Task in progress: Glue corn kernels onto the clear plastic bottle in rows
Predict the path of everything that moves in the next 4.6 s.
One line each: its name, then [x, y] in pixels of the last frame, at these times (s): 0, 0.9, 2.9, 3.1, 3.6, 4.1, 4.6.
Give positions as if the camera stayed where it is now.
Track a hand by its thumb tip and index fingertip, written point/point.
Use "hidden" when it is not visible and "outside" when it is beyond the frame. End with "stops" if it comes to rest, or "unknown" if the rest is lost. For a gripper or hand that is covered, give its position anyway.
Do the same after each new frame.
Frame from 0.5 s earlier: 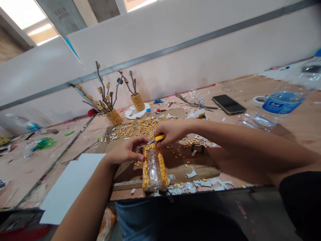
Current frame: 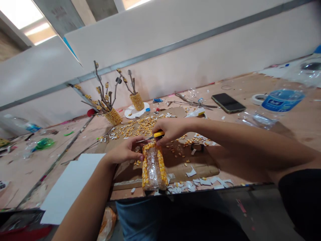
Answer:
yellow utility knife: [156, 135] [160, 121] [151, 126] [145, 122] [122, 133] [121, 128] [133, 131]
left hand: [145, 159]/[151, 145] [142, 146]/[145, 136] [131, 129]/[131, 126] [135, 129]/[135, 127] [115, 123]/[119, 128] [121, 125]/[127, 130] [135, 135]/[137, 132]
right hand: [159, 145]/[163, 141] [159, 130]/[160, 129] [149, 133]/[150, 129] [143, 132]/[143, 127] [142, 134]/[140, 131] [150, 138]/[148, 134] [142, 127]/[141, 124]

